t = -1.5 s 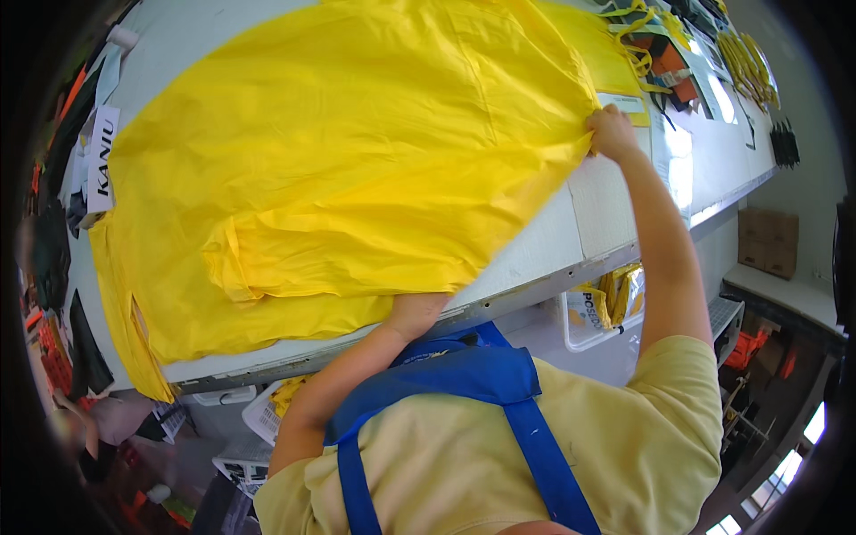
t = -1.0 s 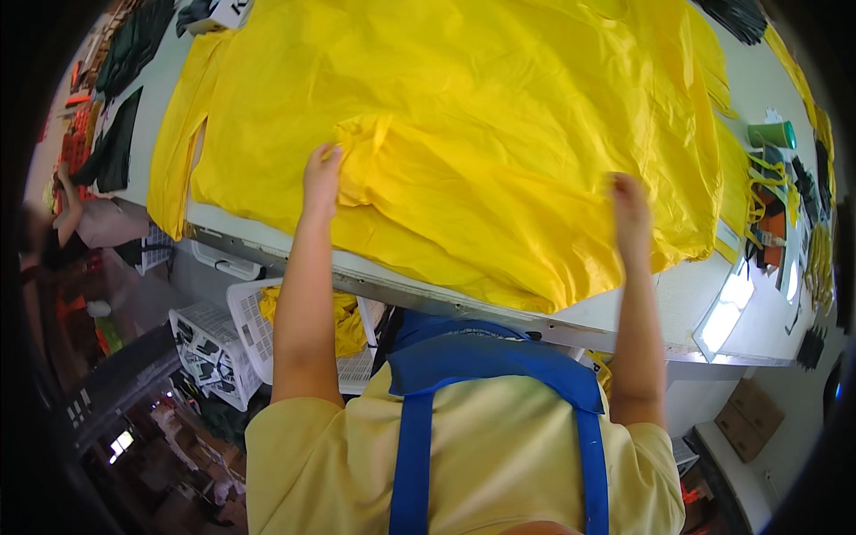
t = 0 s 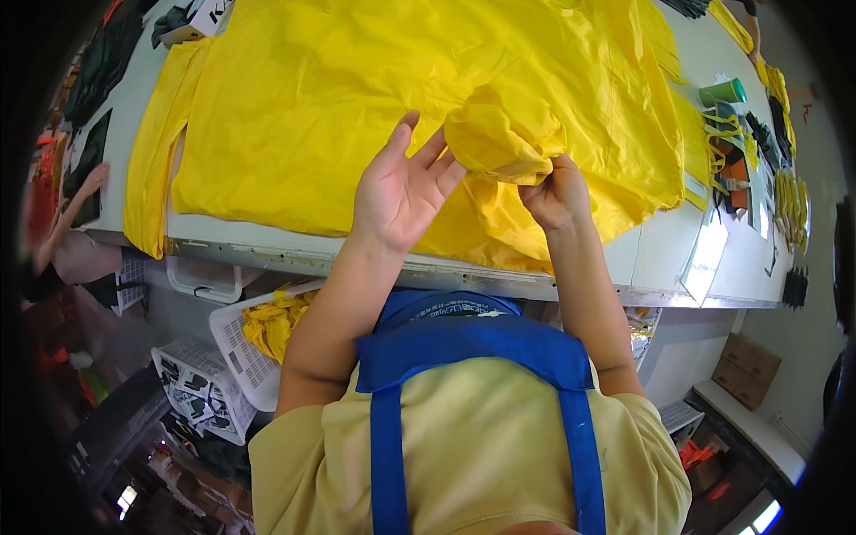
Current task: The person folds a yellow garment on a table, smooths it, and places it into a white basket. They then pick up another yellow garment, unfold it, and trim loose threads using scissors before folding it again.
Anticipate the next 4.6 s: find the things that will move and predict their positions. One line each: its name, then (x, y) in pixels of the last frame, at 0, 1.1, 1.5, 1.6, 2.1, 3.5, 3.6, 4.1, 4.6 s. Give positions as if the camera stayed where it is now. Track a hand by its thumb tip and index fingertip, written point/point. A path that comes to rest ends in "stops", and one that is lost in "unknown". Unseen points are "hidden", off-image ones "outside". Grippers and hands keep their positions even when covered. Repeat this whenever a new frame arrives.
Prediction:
large yellow garment: (428, 114) (551, 120) (527, 116) (524, 122) (503, 126) (511, 124) (512, 126) (517, 128) (507, 121)
small thread snips: hidden (644, 201) (639, 230) (670, 219) (637, 200) (594, 203) (599, 198) (582, 195) (651, 221)
left hand: (405, 133)/(429, 121) (513, 161)/(521, 153) (548, 164)/(549, 146) (550, 166)/(548, 143) (536, 163)/(535, 148) (546, 178)/(523, 127) (547, 180)/(521, 127) (553, 189)/(525, 132) (516, 160)/(515, 130)
right hand: (545, 141)/(524, 129) (667, 179)/(681, 173) (656, 220)/(662, 215) (669, 232)/(671, 226) (593, 210)/(600, 191) (585, 210)/(609, 184) (579, 210)/(610, 181) (565, 209)/(595, 181) (642, 222)/(651, 222)

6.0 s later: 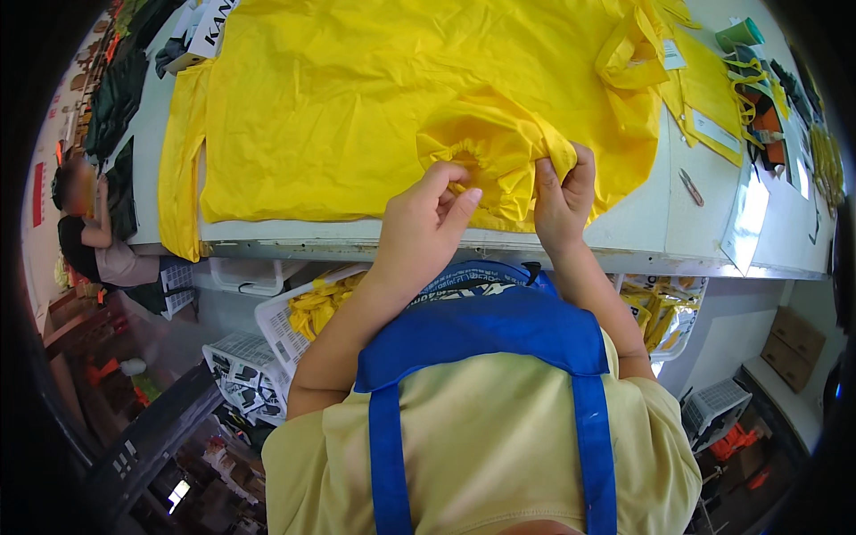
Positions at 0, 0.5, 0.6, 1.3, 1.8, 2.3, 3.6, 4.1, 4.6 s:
large yellow garment: (428, 100) (439, 93) (439, 93) (439, 94) (419, 96) (427, 93) (392, 96) (371, 98) (417, 96)
small thread snips: (691, 187) (691, 187) (691, 187) (666, 142) (533, 180) (522, 184) (686, 221) stops
left hand: (469, 193)/(460, 180) (477, 178)/(470, 153) (477, 181)/(464, 148) (498, 184)/(466, 130) (492, 192)/(456, 133) (497, 197)/(468, 138) (389, 186)/(387, 155) (378, 178)/(373, 162) (322, 184)/(319, 156)
right hand: (538, 159)/(551, 146) (679, 179)/(700, 173) (682, 195)/(702, 185) (669, 152)/(665, 137) (534, 200)/(540, 159) (522, 206)/(532, 161) (468, 209)/(463, 157) (447, 208)/(458, 164) (563, 157)/(568, 116)

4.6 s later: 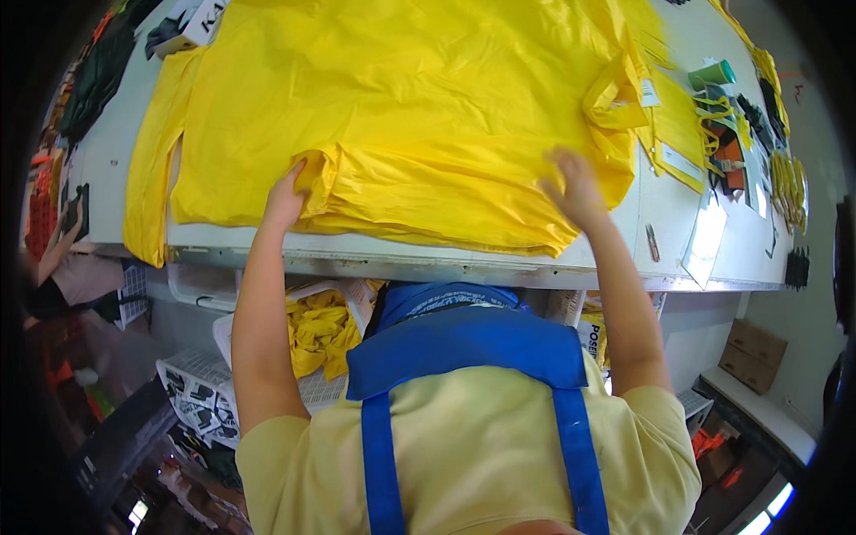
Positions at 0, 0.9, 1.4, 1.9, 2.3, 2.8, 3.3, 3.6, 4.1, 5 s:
large yellow garment: (408, 114) (456, 122) (405, 120) (395, 122) (381, 123) (379, 140) (404, 129) (387, 129) (395, 136) (434, 121)
left hand: (303, 193)/(303, 164) (285, 196)/(287, 180) (300, 166)/(294, 172) (296, 143)/(288, 150) (225, 217)/(220, 225) (186, 233)/(175, 221) (374, 154)/(365, 125) (366, 172)/(360, 147) (224, 93)/(234, 81) (244, 173)/(232, 158)
right hand: (547, 184)/(555, 147) (649, 169)/(645, 168) (521, 219)/(538, 178) (512, 230)/(516, 194) (570, 253)/(560, 235) (623, 235)/(624, 229) (578, 131)/(588, 119) (549, 171)/(549, 146) (572, 192)/(575, 172) (579, 41)/(598, 31)

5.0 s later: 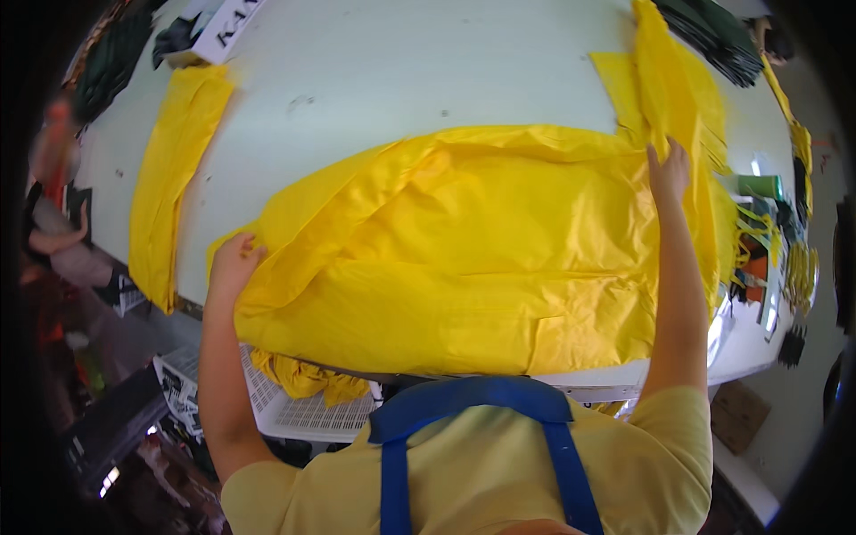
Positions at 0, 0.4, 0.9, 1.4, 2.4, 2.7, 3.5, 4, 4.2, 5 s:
large yellow garment: (481, 247) (480, 252) (436, 273) (458, 265) (464, 289) (443, 301) (409, 297) (428, 268) (432, 270) (378, 243)
small thread snips: hidden hidden hidden hidden (685, 390) (509, 291) (396, 281) (501, 194) (604, 197) (680, 149)
left hand: (261, 254)/(248, 230) (248, 261)/(248, 255) (107, 291)/(113, 266) (227, 336)/(233, 331) (294, 265)/(290, 266) (330, 293)/(331, 297) (333, 292)/(333, 297) (224, 216)/(209, 210) (271, 307)/(251, 289) (80, 202)/(97, 165)
right hand: (649, 149)/(670, 139) (668, 127)/(671, 130) (738, 176)/(736, 175) (722, 201)/(722, 201) (688, 363)/(690, 361) (537, 292)/(530, 271) (397, 297)/(391, 275) (500, 201)/(499, 184) (606, 193)/(601, 176) (674, 152)/(669, 149)

